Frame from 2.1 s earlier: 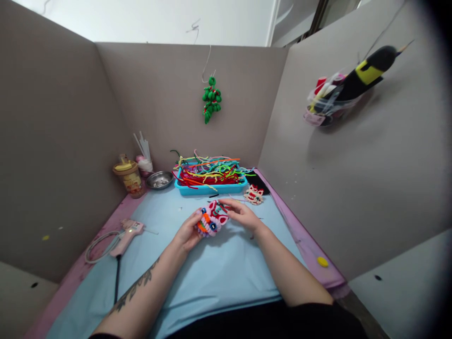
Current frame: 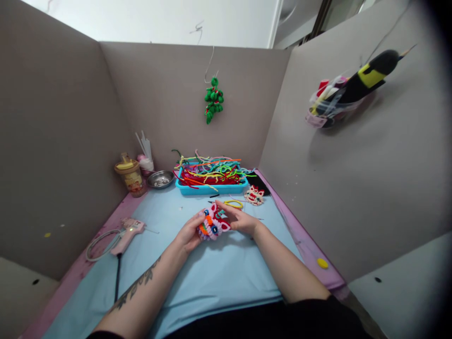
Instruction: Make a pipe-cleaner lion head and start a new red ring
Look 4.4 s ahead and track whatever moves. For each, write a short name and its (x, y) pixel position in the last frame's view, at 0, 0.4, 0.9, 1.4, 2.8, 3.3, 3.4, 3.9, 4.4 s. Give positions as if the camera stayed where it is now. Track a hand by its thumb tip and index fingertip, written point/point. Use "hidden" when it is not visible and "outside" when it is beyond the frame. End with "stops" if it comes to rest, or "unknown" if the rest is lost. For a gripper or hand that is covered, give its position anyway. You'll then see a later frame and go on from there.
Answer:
pink pipe-cleaner lion head: (213, 224) (213, 224) (213, 225) (213, 224) (205, 211) (209, 210) (209, 210) (210, 215) (211, 219)
left hand: (207, 216)/(211, 209) (207, 217)/(212, 210) (208, 217)/(212, 211) (208, 217)/(212, 212) (204, 215)/(198, 201) (201, 212)/(202, 206) (201, 212)/(202, 206) (198, 208)/(198, 203) (200, 211)/(199, 210)
right hand: (231, 228)/(216, 203) (231, 228)/(215, 203) (231, 229)/(215, 203) (229, 232)/(216, 203) (211, 220)/(210, 204) (221, 218)/(218, 196) stops

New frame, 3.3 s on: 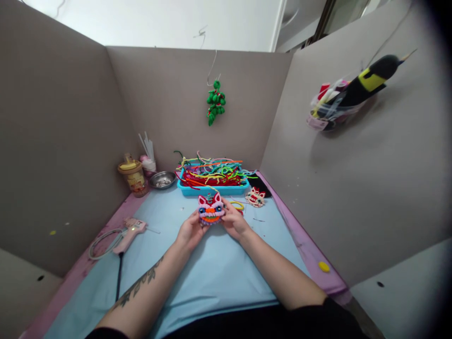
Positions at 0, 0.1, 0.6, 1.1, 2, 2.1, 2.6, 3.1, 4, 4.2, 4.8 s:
pink pipe-cleaner lion head: (210, 211) (210, 210) (211, 216) (212, 220) (207, 211) (207, 210) (210, 215) (209, 212) (204, 204) (206, 204) (194, 211)
left hand: (202, 212)/(203, 207) (203, 212)/(203, 206) (199, 209)/(200, 204) (202, 212)/(200, 210) (206, 214)/(205, 205) (206, 214)/(206, 205) (211, 218)/(212, 208) (208, 214)/(207, 206) (187, 204)/(192, 206) (188, 205)/(190, 202) (176, 203)/(195, 199)
right hand: (221, 219)/(219, 197) (222, 216)/(219, 198) (222, 217)/(218, 201) (223, 217)/(217, 203) (217, 217)/(217, 205) (220, 213)/(219, 202) (225, 206)/(225, 208) (222, 208)/(221, 200) (216, 201)/(204, 211) (217, 201)/(204, 214) (201, 218)/(204, 202)

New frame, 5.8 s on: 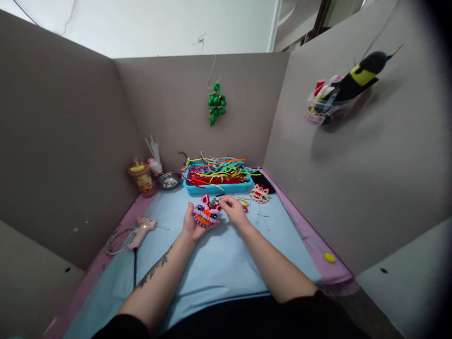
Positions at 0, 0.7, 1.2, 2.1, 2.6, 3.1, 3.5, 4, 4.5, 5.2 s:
pink pipe-cleaner lion head: (206, 214) (204, 209) (209, 208) (204, 207) (201, 206) stops
left hand: (192, 202)/(211, 202) (189, 200)/(204, 196) (214, 218)/(199, 197) (195, 216)/(190, 200) (193, 212)/(190, 202) unknown
right hand: (221, 201)/(220, 205) (219, 202)/(219, 196) (223, 200)/(215, 201) (224, 200)/(216, 200) (219, 201)/(213, 201) (213, 206)/(210, 203) (205, 197)/(204, 197) (197, 176)/(198, 179) (205, 174)/(208, 178) (204, 176)/(208, 179)

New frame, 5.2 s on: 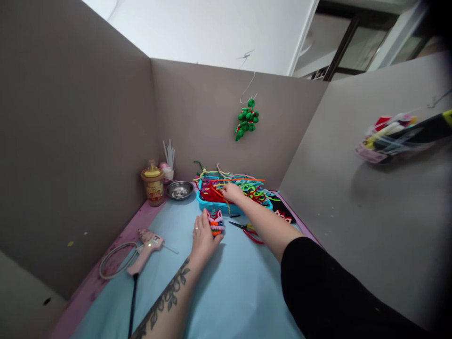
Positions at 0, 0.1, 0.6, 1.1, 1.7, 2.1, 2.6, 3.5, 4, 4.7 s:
red pipe cleaner: hidden hidden (216, 188) (214, 167) (230, 221) (223, 241) (235, 237) (236, 269) (236, 275) (236, 269)
left hand: (220, 235)/(206, 210) (220, 235)/(206, 210) (221, 235)/(207, 210) (221, 234)/(206, 210) (205, 213)/(213, 213) (206, 215)/(209, 212) (221, 229)/(217, 216) (234, 243)/(234, 237) (238, 249)/(236, 243) (238, 246)/(236, 248)
right hand: (221, 190)/(223, 194) (219, 193)/(221, 195) (220, 189)/(218, 190) (215, 161)/(217, 163) (230, 222)/(230, 226) (242, 246)/(244, 247) (257, 232)/(257, 229) (249, 240)/(245, 236) (244, 248)/(241, 246) (245, 245)/(244, 243)

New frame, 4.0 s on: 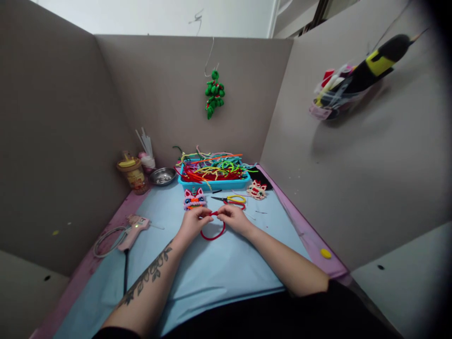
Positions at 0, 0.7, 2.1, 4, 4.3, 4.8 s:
red pipe cleaner: (212, 238) (212, 233) (212, 235) (212, 203) (214, 200) (219, 201)
left hand: (212, 218)/(212, 214) (212, 216)/(212, 217) (213, 212)/(208, 215) (200, 207)/(177, 188) stops
right hand: (218, 216)/(216, 215) (219, 214)/(218, 213) (217, 214)/(212, 213) (211, 204)/(214, 204) (212, 202)/(213, 201) (215, 200)/(217, 198)

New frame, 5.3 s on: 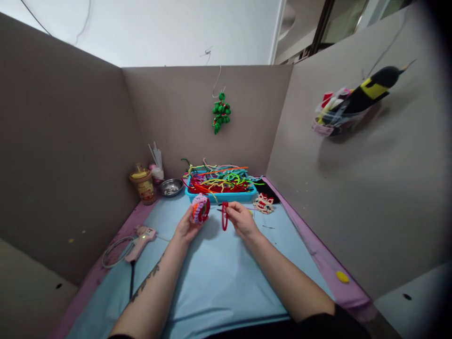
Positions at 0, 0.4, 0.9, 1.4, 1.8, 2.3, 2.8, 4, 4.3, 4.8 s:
pink pipe-cleaner lion head: (201, 209) (203, 211) (210, 213) (209, 214) (209, 215) (210, 214) (211, 215) (200, 213) stops
red pipe cleaner: (225, 217) (214, 216) (211, 216) (210, 216) (209, 217) (209, 216) (211, 217) (218, 213) (220, 214) (210, 223)
left hand: (194, 204)/(195, 200) (191, 205)/(203, 201) (196, 207)/(209, 203) (195, 207)/(210, 203) (195, 209)/(208, 203) (196, 208)/(209, 204) (197, 210)/(209, 206) (201, 219)/(185, 198) (190, 215)/(179, 201) (191, 216)/(184, 204)
right hand: (226, 208)/(227, 209) (225, 209)/(225, 212) (223, 209)/(222, 215) (225, 210)/(224, 215) (223, 212)/(222, 217) (224, 210)/(223, 216) (225, 210)/(224, 215) (227, 210)/(228, 213) (220, 213)/(222, 215) (213, 219)/(216, 221)

